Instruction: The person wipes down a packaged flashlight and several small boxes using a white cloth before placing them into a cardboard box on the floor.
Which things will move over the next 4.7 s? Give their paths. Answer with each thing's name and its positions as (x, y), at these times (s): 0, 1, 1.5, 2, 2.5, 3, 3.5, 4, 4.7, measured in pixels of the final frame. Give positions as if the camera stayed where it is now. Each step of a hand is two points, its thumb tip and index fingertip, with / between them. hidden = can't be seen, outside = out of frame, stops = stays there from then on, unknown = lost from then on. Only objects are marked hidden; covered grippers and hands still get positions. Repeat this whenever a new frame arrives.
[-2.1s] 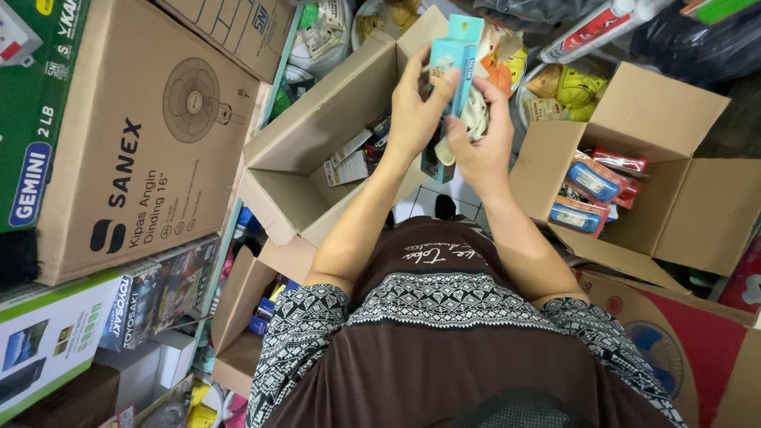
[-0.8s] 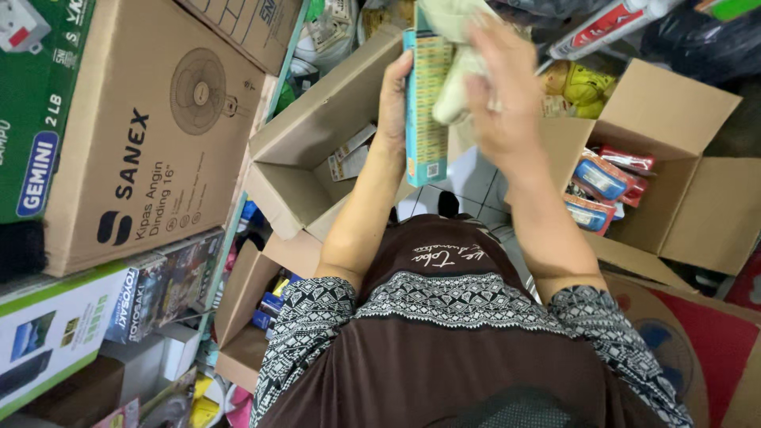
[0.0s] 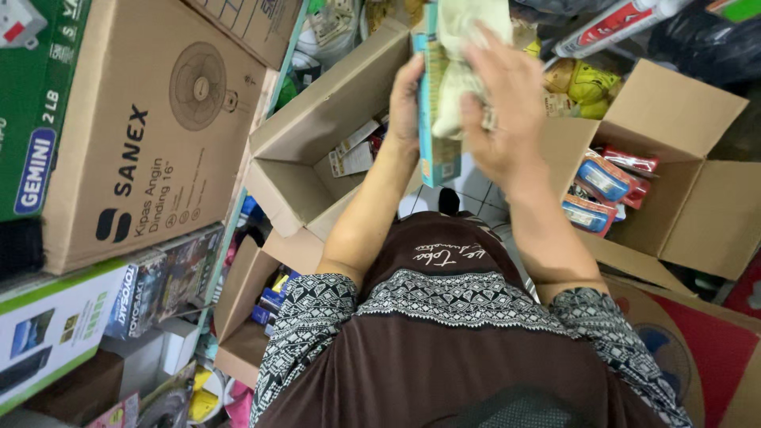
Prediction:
teal remote control box: (438, 101) (423, 103) (418, 91) (435, 104) (420, 100) (416, 91) (460, 143) (454, 144) (470, 136)
off-white cloth: (467, 62) (445, 69) (464, 151) (513, 100) (466, 76) (543, 138) (570, 79) (506, 75) (523, 70)
left hand: (416, 54)/(460, 37) (400, 57)/(442, 44) (384, 57)/(431, 33) (416, 69)/(457, 52) (404, 68)/(430, 47) (386, 48)/(432, 26) (450, 95)/(498, 88) (449, 93)/(492, 97) (465, 103)/(484, 94)
right hand: (464, 98)/(468, 59) (441, 128)/(427, 99) (450, 155)/(461, 119) (516, 108)/(531, 71) (447, 128)/(444, 82) (570, 145)/(558, 118) (602, 91)/(624, 60) (498, 100)/(506, 79) (529, 91)/(547, 67)

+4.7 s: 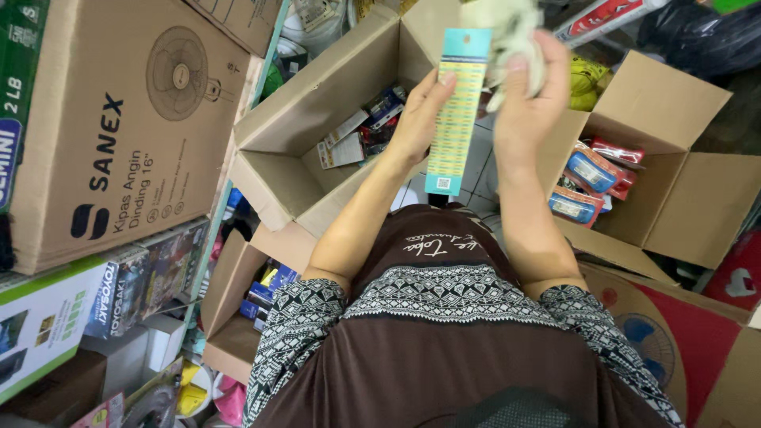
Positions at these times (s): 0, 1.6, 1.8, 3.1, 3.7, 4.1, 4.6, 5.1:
teal remote control box: (457, 113) (446, 123) (442, 113) (447, 87) (390, 65) (393, 64) (416, 73) (416, 74)
off-white cloth: (509, 38) (531, 16) (529, 29) (471, 59) (443, 124) (503, 91) (472, 92) (463, 90)
left hand: (450, 77)/(470, 67) (459, 100)/(464, 87) (450, 90)/(460, 82) (439, 69)/(418, 25) (342, 26)/(363, 9) (339, 39)/(380, 27) (371, 52)/(407, 43) (368, 57)/(404, 44)
right hand: (516, 62)/(535, 33) outside (580, 17)/(581, 1) (453, 81)/(482, 59) (446, 136)/(454, 112) (489, 123)/(532, 88) (464, 107)/(488, 84) (451, 105)/(475, 81)

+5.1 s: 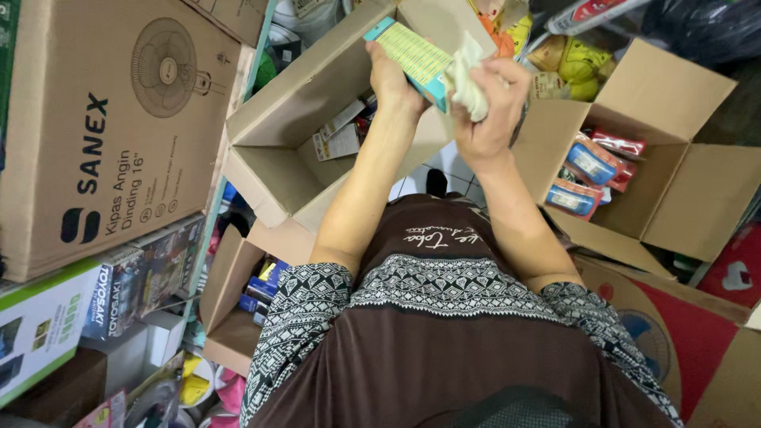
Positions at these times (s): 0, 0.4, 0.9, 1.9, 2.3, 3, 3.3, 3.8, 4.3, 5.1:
teal remote control box: (417, 62) (406, 55) (421, 27) (505, 34) (486, 52) (446, 111) (439, 122) (449, 123) (456, 101) (450, 100)
off-white cloth: (468, 81) (454, 77) (448, 71) (463, 56) (446, 80) (519, 26) (492, 44) (505, 31) (589, 62) (569, 54)
left hand: (368, 43)/(407, 30) (358, 36)/(392, 23) (389, 2)/outside (448, 48)/(442, 61) outside (465, 82)/(486, 86) (475, 97)/(470, 110) (477, 93)/(485, 108) (470, 106)/(472, 97) (454, 113)/(461, 98)
right hand: (455, 96)/(482, 72) (459, 94)/(486, 67) (435, 104)/(469, 48) (543, 60)/(509, 50) (518, 78)/(483, 71) (511, 61)/(545, 2) (482, 58)/(494, 26) (496, 58)/(519, 13) (570, 95)/(630, 62) (562, 63)/(584, 40)

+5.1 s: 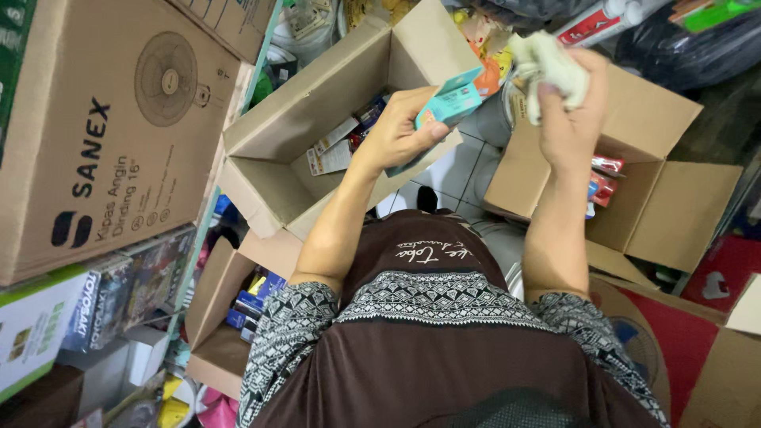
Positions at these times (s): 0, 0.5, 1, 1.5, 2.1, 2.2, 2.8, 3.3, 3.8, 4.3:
teal remote control box: (440, 117) (442, 123) (446, 98) (440, 90) (507, 59) (528, 64) outside outside outside outside
off-white cloth: (549, 71) (483, 109) (499, 56) (462, 63) (520, 134) (521, 141) (655, 53) outside outside outside
left hand: (445, 129)/(451, 115) (464, 136)/(460, 108) (427, 48)/(469, 46) (428, 46)/(453, 50) (498, 17)/(542, 26) (530, 22)/(569, 20) (597, 56)/outside outside outside outside
right hand: (544, 80)/(562, 59) (491, 126)/(499, 108) (493, 73)/(532, 38) (460, 104)/(455, 68) (501, 131)/(520, 90) (497, 140)/(510, 103) (629, 27)/outside outside outside outside

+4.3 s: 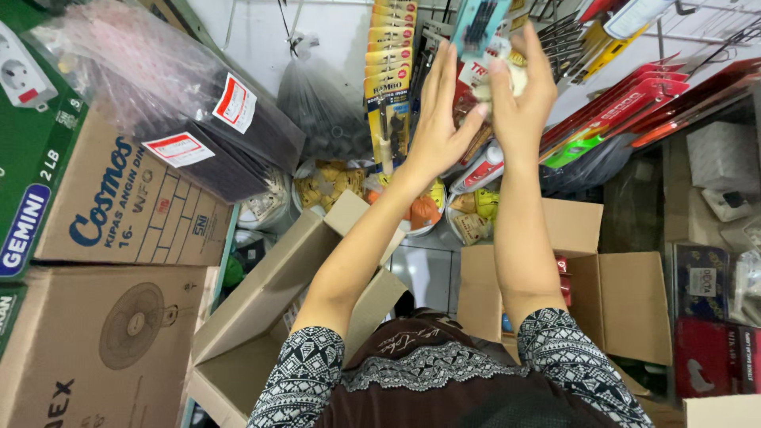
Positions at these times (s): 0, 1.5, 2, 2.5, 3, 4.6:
off-white cloth: (509, 78) (443, 243) (433, 243) (429, 243) (401, 227) (425, 280)
left hand: (483, 107)/(448, 46) (400, 226)/(399, 230) (412, 240)/(415, 237) (384, 230)/(387, 216) (367, 216)/(386, 210) unknown
right hand: (499, 64)/(527, 27) (481, 220)/(481, 218) (486, 205)/(496, 219) (488, 213)/(501, 225) (434, 294)/(430, 283) (443, 257)/(443, 249)

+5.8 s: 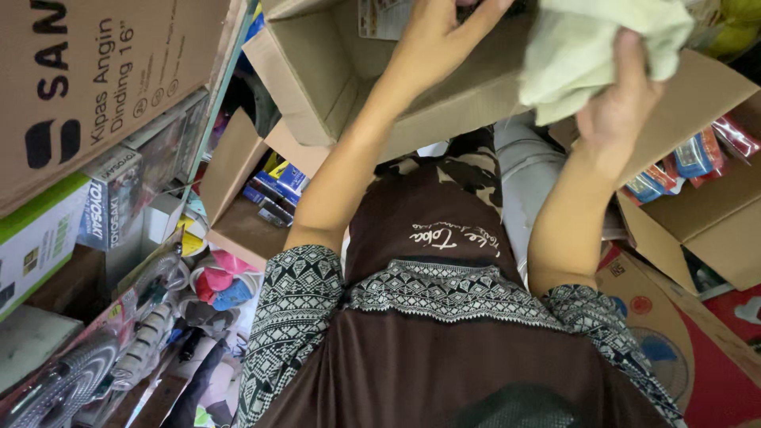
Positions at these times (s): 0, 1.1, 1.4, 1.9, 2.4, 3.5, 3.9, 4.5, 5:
off-white cloth: (594, 50) (668, 0) outside outside outside outside (650, 1) outside outside
right hand: (623, 40)/(641, 10) outside outside outside outside outside outside outside outside

